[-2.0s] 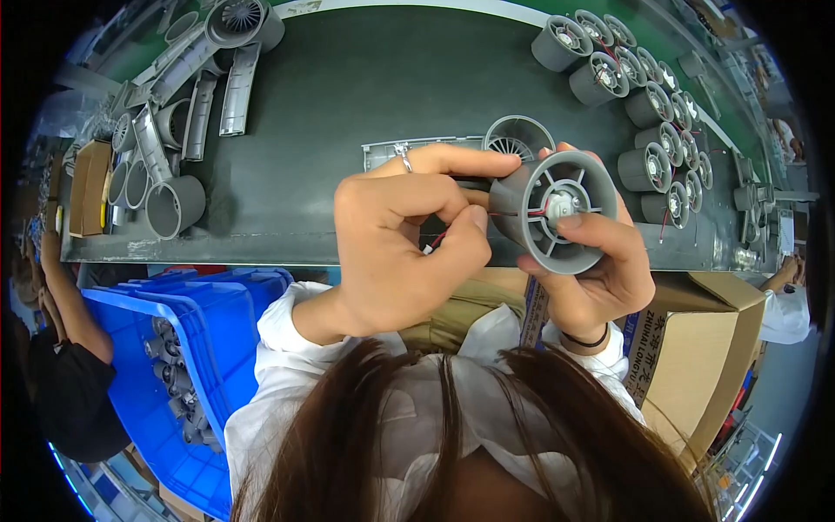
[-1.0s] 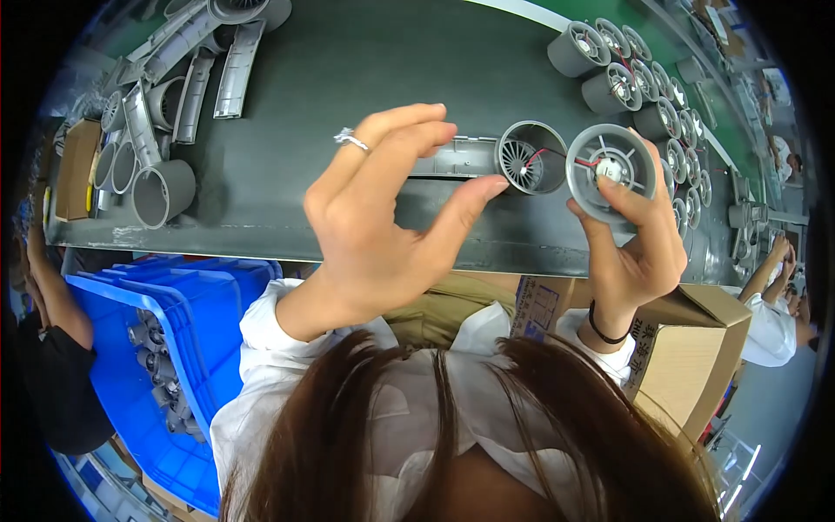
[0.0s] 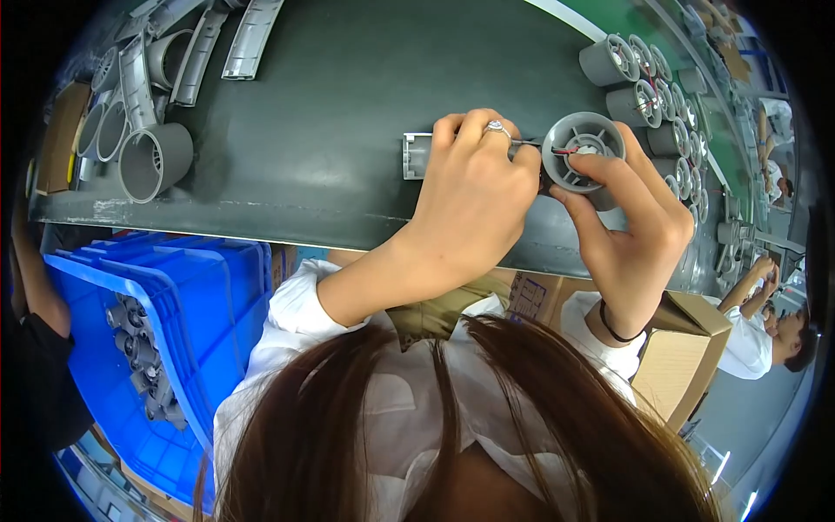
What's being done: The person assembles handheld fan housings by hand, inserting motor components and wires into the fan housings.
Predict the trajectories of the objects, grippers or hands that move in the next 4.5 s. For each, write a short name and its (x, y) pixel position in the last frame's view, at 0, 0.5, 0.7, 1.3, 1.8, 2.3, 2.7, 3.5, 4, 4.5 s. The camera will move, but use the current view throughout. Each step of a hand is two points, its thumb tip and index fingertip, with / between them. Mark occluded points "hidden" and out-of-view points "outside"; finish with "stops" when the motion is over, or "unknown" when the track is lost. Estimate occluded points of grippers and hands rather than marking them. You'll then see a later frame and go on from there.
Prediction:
gray motor insert with red wire: (583, 154) (585, 151) (582, 147) (574, 137) (585, 164) (581, 174) (580, 184) (573, 194) (566, 199) (566, 197)
gray fan housing with handle: (532, 159) (541, 171) (538, 176) (531, 181) (532, 182) (530, 181) (530, 186) (524, 175) (527, 188) (513, 191)
left hand: (519, 180)/(525, 154) (516, 171)/(519, 161) (513, 169)/(516, 161) (512, 169)/(508, 162) (504, 170)/(511, 161) (502, 175)/(508, 166) (504, 178)/(507, 168) (492, 209)/(505, 197) (488, 196)/(497, 188) (481, 185)/(485, 183)
right hand: (572, 192)/(587, 160) (570, 195)/(589, 159) (567, 188)/(587, 151) (550, 165)/(573, 141) (549, 177)/(586, 163) (541, 188)/(584, 183) (548, 201)/(585, 192) (538, 222)/(578, 207) (529, 243)/(575, 208) (530, 236)/(573, 209)

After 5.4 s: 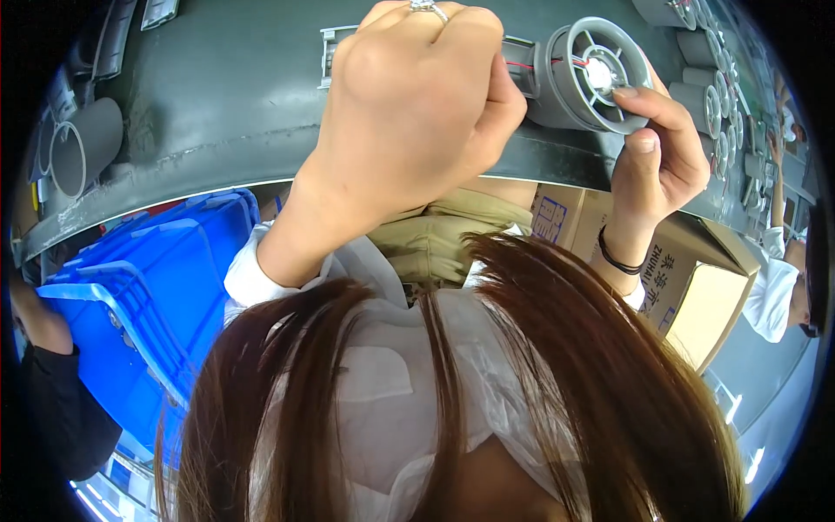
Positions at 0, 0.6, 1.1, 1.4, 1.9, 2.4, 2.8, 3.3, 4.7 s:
gray motor insert with red wire: (599, 74) (593, 97) (586, 107) (580, 112) (585, 168) (601, 91) (594, 48) outside hidden
gray fan housing with handle: (528, 73) (574, 44) outside outside (664, 92) (695, 64) (603, 21) outside hidden
left hand: (499, 53)/(499, 41) (459, 81)/(463, 76) (443, 103)/(438, 93) (422, 112)/(432, 97) (403, 144)/(440, 135) (439, 34)/(463, 28) outside outside unknown
right hand: (647, 130)/(631, 90) (573, 136)/(600, 109) (563, 144)/(581, 52) (549, 148)/(579, 51) (532, 195)/(600, 116) (565, 152)/(617, 61) (573, 124)/(615, 48) (566, 133)/(591, 65) (587, 130)/(593, 70)

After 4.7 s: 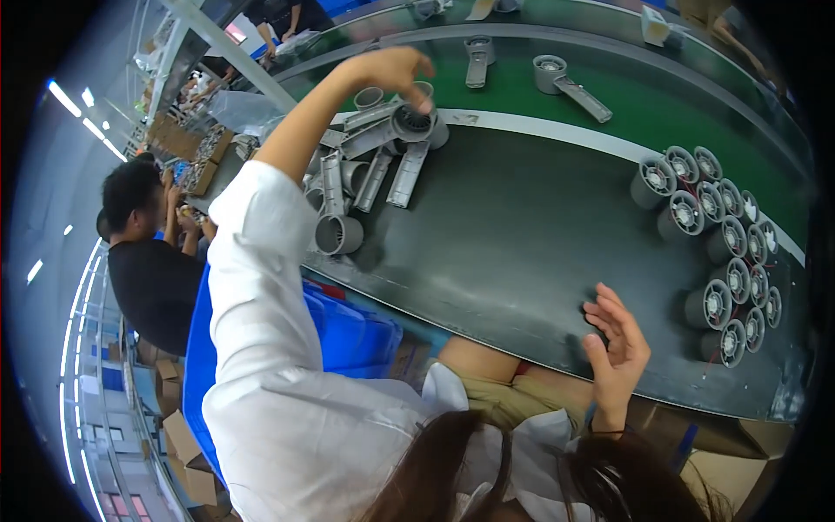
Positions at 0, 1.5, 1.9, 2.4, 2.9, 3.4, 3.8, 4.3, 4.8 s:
gray fan housing with handle: (395, 128) (598, 298) (558, 322) (572, 304) (548, 294) (556, 270) (552, 297) (555, 288) (555, 288)
gray motor insert with red wire: (652, 183) (652, 183) (652, 183) (645, 187) (623, 230) (634, 235) (620, 266) (606, 318) (584, 334)
left hand: (425, 109)/(432, 69) (585, 244)/(665, 300) (576, 306)/(638, 338) (558, 343)/(572, 284) (563, 302)/(569, 242) (555, 281)/(572, 247) (533, 324)/(582, 264) (555, 313)/(556, 299) (540, 322)/(536, 322)
right hand: (586, 336)/(599, 296) (690, 259)/(705, 235) (666, 208)/(670, 168) (649, 204)/(657, 180) (628, 246)/(636, 233) (643, 251)/(653, 230) (631, 303)/(642, 279) (619, 351)/(625, 334) (546, 372)/(598, 352)

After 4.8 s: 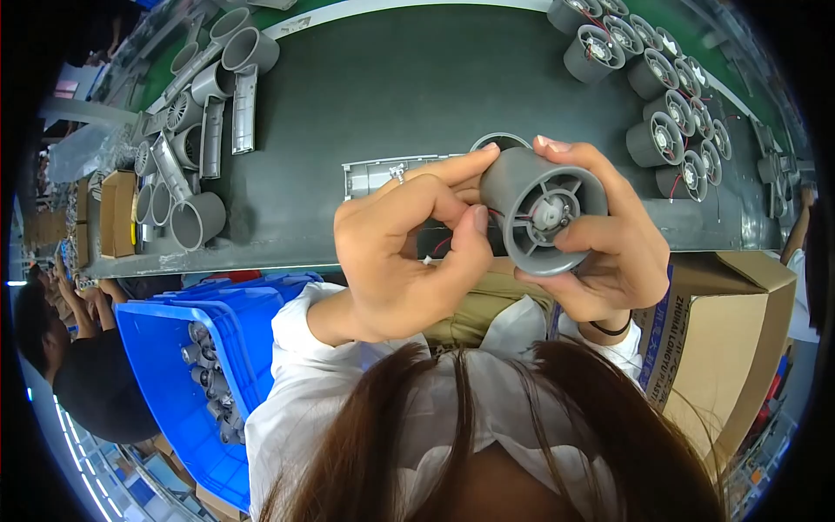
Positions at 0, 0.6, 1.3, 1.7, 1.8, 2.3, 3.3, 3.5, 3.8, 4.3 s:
gray fan housing with handle: (457, 164) (457, 164) (457, 164) (465, 174) (463, 175) (474, 187) (458, 188) (455, 188) (450, 188) (448, 186)
gray motor insert with red wire: (540, 210) (551, 226) (562, 183) (516, 173) (502, 172) (499, 159) (481, 165) (470, 165) (462, 167) (451, 166)
left hand: (472, 215)/(468, 217) (464, 210)/(451, 240) (451, 199)/(438, 161) (475, 202)/(465, 164) (475, 199)/(467, 166) (473, 195)/(468, 184) (456, 187)/(458, 173) (455, 187)/(454, 173) stops
right hand: (509, 275)/(567, 227) (515, 293)/(581, 239) (560, 211)/(590, 196) (534, 216)/(556, 191) (528, 216)/(550, 189) (525, 210)/(543, 171) (498, 186)/(521, 167) (492, 200)/(518, 171) (492, 211)/(526, 171) (490, 198)/(526, 164)

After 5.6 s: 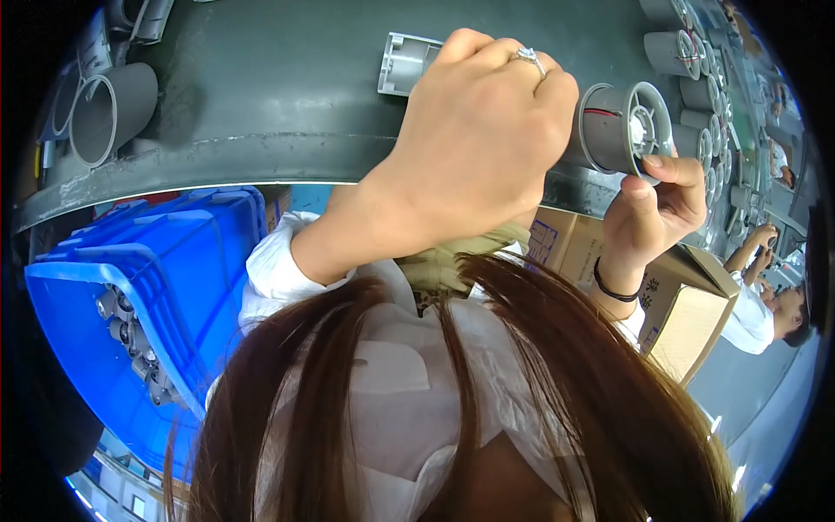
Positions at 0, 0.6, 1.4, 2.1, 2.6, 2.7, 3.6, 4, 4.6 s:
gray fan housing with handle: (577, 125) (568, 130) (533, 136) (502, 75) hidden hidden hidden hidden hidden
gray motor insert with red wire: (629, 130) (612, 140) (592, 146) (574, 85) hidden hidden hidden hidden hidden
left hand: (536, 123)/(540, 116) (529, 136)/(537, 115) (486, 141)/(495, 131) (442, 58)/(428, 55) unknown
right hand: (631, 181)/(649, 169) (580, 173)/(627, 170) (577, 162)/(609, 78) (528, 165)/(594, 84) (554, 132)/(591, 87) (562, 135)/(596, 94) (562, 141)/(579, 111) (557, 136)/(571, 109) (644, 129)/(653, 107)

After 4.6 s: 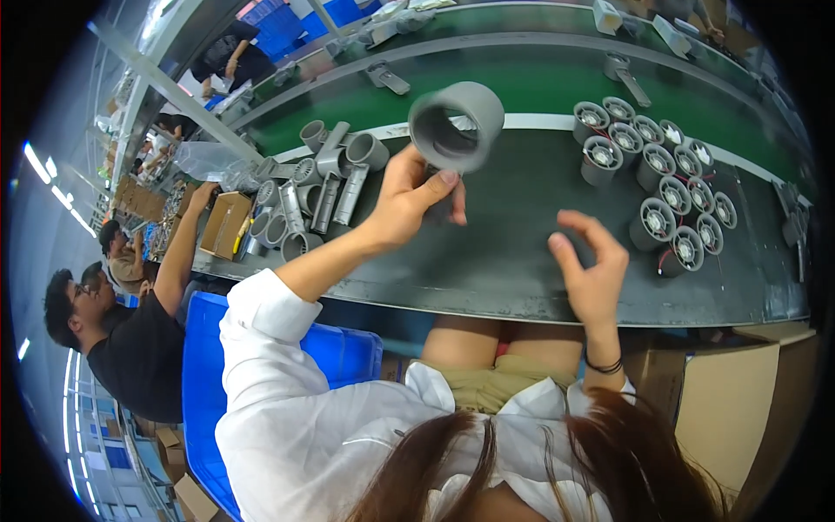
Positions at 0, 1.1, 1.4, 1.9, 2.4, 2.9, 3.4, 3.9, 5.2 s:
gray fan housing with handle: (450, 141) (488, 210) (486, 244) (476, 233) (476, 233) (476, 233) (476, 233) (476, 233) (497, 246)
gray motor insert with red wire: (600, 161) (578, 194) (557, 213) (582, 215) (537, 250) (524, 258) (520, 251) (531, 246) (522, 234)
left hand: (445, 170)/(457, 163) (483, 220)/(480, 236) (474, 243)/(460, 244) (468, 223)/(481, 206) (481, 259)/(482, 262) (464, 265)/(474, 273) (477, 258)/(463, 276) (488, 251)/(480, 256) (490, 270)/(481, 244)
right hand: (557, 238)/(564, 218) (580, 204)/(571, 167) (562, 245)/(542, 191) (575, 238)/(566, 178) (527, 270)/(533, 201) (508, 287)/(528, 242) (498, 275)/(509, 247) (508, 267)/(517, 239) (523, 259)/(509, 236)

